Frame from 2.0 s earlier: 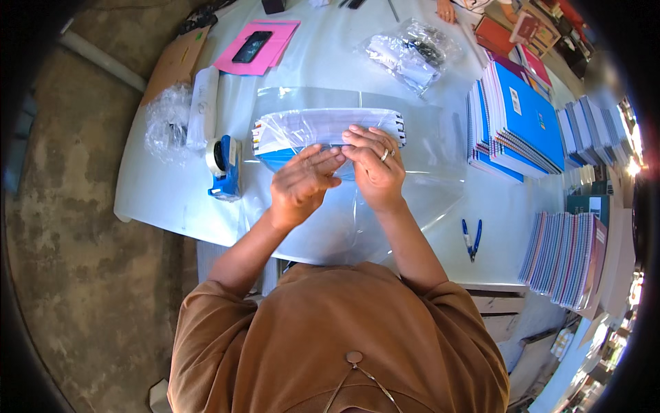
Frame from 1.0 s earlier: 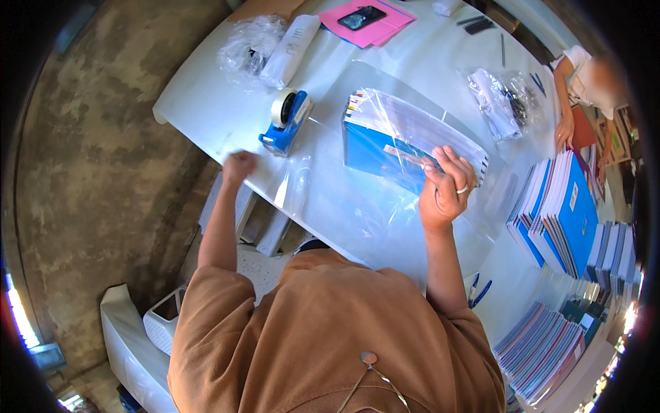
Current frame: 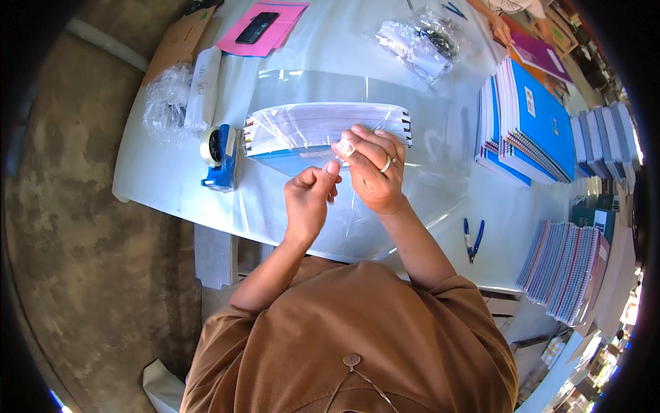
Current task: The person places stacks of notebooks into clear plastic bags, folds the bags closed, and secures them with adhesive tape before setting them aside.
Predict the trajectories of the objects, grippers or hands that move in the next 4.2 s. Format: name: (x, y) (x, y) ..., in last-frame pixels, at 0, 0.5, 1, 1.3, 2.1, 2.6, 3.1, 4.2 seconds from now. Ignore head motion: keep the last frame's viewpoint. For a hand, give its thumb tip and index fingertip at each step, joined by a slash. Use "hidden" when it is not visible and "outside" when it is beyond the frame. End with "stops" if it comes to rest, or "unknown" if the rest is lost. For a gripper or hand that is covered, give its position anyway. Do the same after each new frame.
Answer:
plastic-wrapped stack of spiral notebooks: (325, 136) (325, 132) (314, 140) (332, 193) (618, 304) (595, 285) stops
clear plastic bag: hidden hidden hidden (356, 123) (356, 123) (356, 123) (362, 177) (362, 158)
left hand: (336, 162)/(333, 190) (331, 172)/(334, 198) (294, 181)/(289, 195) (274, 156)/(313, 172) unknown
right hand: (343, 153)/(337, 146) (345, 149)/(330, 128) (329, 170)/(323, 136) (332, 218)/(317, 190) (383, 215)/(386, 201) (381, 223)/(395, 205) (396, 252)/(412, 236) (441, 165)/(445, 156)

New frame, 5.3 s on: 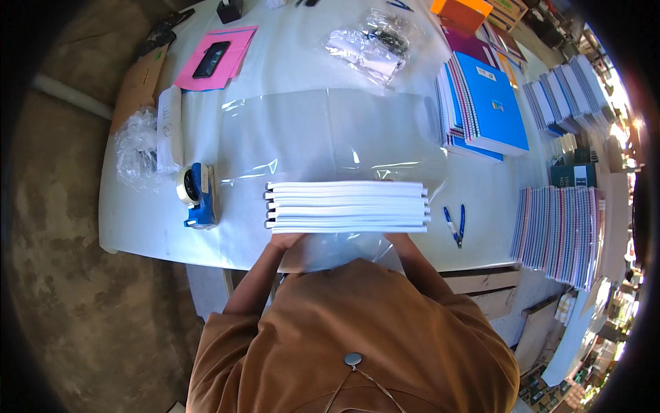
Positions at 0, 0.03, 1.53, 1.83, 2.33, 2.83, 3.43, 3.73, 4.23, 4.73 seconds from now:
stack of spiral notebooks with blue cover: (348, 206) (347, 201) (326, 167) stops
left hand: (312, 223)/(304, 200) (313, 222)/(306, 201) (248, 171)/(240, 164) (250, 179)/(247, 186) (330, 183)/(327, 182) (308, 164)/(310, 133) (311, 165)/(303, 141) (317, 167)/(300, 142) (339, 228)/(348, 212) (187, 207)/(192, 213)
right hand: (372, 208)/(379, 186) (368, 206)/(377, 183) (429, 172)/(430, 185) (408, 163)/(402, 162) (343, 173)/(341, 190) (314, 183)/(319, 184) (316, 182)/(319, 190) (316, 183)/(323, 190) (321, 189)/(319, 194) (324, 190)/(304, 142)

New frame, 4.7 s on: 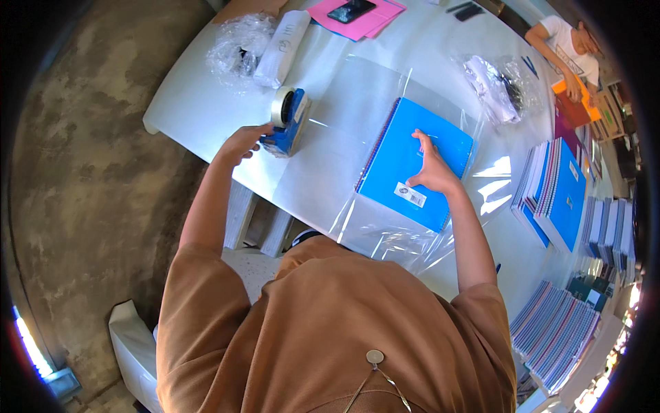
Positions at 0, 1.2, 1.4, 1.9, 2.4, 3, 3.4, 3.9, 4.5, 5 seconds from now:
stack of spiral notebooks with blue cover: (417, 163) (402, 166) (408, 164) (440, 153) (447, 147) (448, 151) (442, 149) (439, 149) (438, 153) (443, 149)
clear plastic bag: (410, 173) (402, 172) (408, 169) (445, 154) (451, 149) (453, 153) (447, 152) (441, 154) (433, 159) (441, 155)
left hand: (267, 124)/(266, 134) (385, 122)/(370, 129) (398, 123)/(384, 122) (406, 127)/(388, 90) (449, 168)/(445, 135) (489, 83)/(455, 15) (458, 154)/(469, 147) (422, 184)/(430, 190) (269, 138)/(274, 144) (320, 119)/(336, 139)
right hand: (407, 184)/(413, 133) (464, 190)/(473, 177) (453, 153)/(460, 153) (470, 178)/(507, 160) (496, 158)/(516, 160) (442, 165)/(455, 138) (442, 167)/(447, 148) (452, 172)/(453, 178) (452, 171)/(455, 183) (454, 171)/(456, 185)

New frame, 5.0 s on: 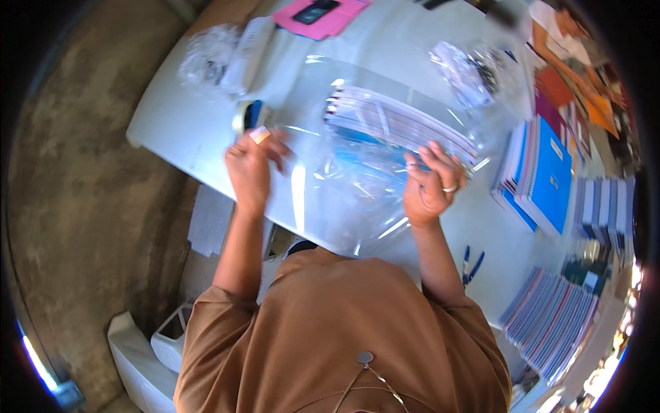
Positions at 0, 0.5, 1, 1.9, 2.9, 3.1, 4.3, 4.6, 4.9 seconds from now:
stack of spiral notebooks with blue cover: (397, 136) (391, 135) (372, 133) (402, 151) (389, 130) (389, 134) (385, 127) (385, 126) (380, 129)
clear plastic bag: (394, 142) (390, 140) (366, 132) (402, 151) (394, 118) (397, 124) (385, 127) (385, 126) (380, 129)
left hand: (258, 124)/(281, 140) (368, 155)/(355, 179) (335, 171)/(375, 169) (192, 32)/(230, 6) (414, 174)/(397, 112) (370, 84)/(340, 35) (358, 175)/(357, 181) (221, 137)/(228, 148) (231, 153)/(238, 158)
right hand: (408, 157)/(410, 172) (407, 170)/(399, 140) (426, 157)/(464, 96) (494, 211)/(511, 182) (397, 150)/(425, 123) (381, 151)/(399, 120) (396, 135)/(402, 144) (398, 140)/(407, 151) (403, 138)/(410, 151)

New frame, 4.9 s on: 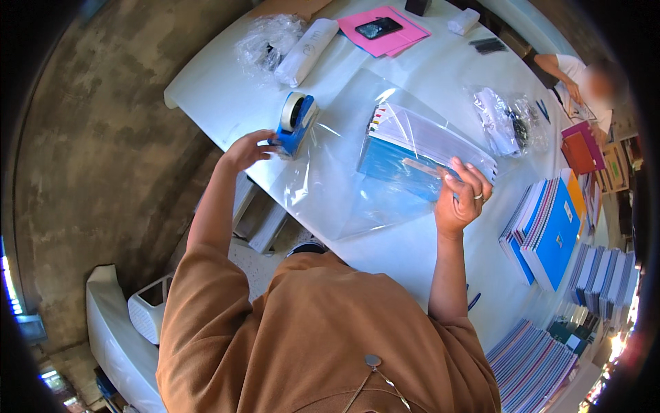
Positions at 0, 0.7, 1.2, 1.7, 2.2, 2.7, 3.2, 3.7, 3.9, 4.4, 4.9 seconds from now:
stack of spiral notebooks with blue cover: (425, 155) (425, 159) (419, 157) (395, 220) (526, 364) (556, 395) (554, 401) stops
clear plastic bag: (425, 155) (425, 159) (419, 157) (395, 220) (526, 364) (556, 395) (554, 401) stops
clear plastic bag: hidden hidden hidden (412, 145) (412, 145) (412, 145) (388, 173) (393, 183) (395, 187) (401, 189) (407, 204)
left hand: (273, 138)/(277, 144) (433, 185)/(412, 208) (430, 185)/(407, 208) (353, 157)/(377, 193) (548, 348)/(548, 336) (553, 355)/(540, 337) (368, 191)/(369, 157) unknown
right hand: (442, 169)/(446, 181) (441, 176)/(442, 180) (450, 161)/(460, 139) (406, 270)/(419, 244) (481, 409)/(493, 409) outside (405, 232)/(425, 212) (417, 283)/(439, 287) (403, 291)/(425, 298) (442, 253)/(469, 272) (420, 275)/(439, 278)

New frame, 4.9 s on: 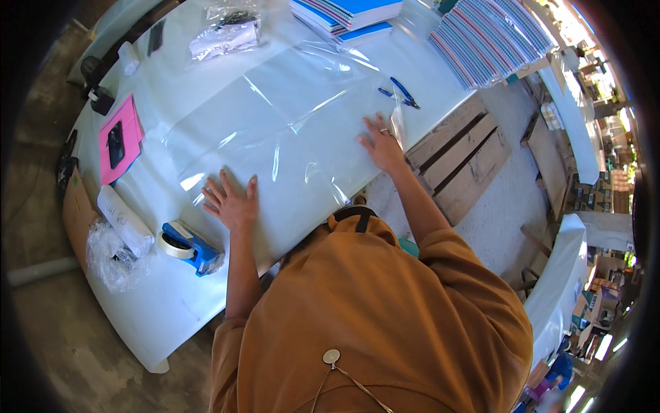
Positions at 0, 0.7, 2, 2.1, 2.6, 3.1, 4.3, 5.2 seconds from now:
stack of spiral notebooks with blue cover: (351, 8) (351, 8) (283, 29) (261, 90) (275, 137) (276, 131) (271, 140) (271, 140)
left hand: (253, 180)/(219, 172) (298, 244)/(271, 225) (253, 77)/(254, 88) (243, 163)/(241, 163) (265, 188)/(264, 186) (228, 143)/(221, 138) (188, 209)/(191, 211) (196, 198)/(184, 197)
right hand: (360, 139)/(366, 119) (404, 148)/(411, 125) (367, 38)/(355, 26) (350, 95)/(328, 82) (338, 142)/(322, 130) (313, 103)/(314, 94) (369, 88)/(381, 83) (358, 92)/(362, 87)

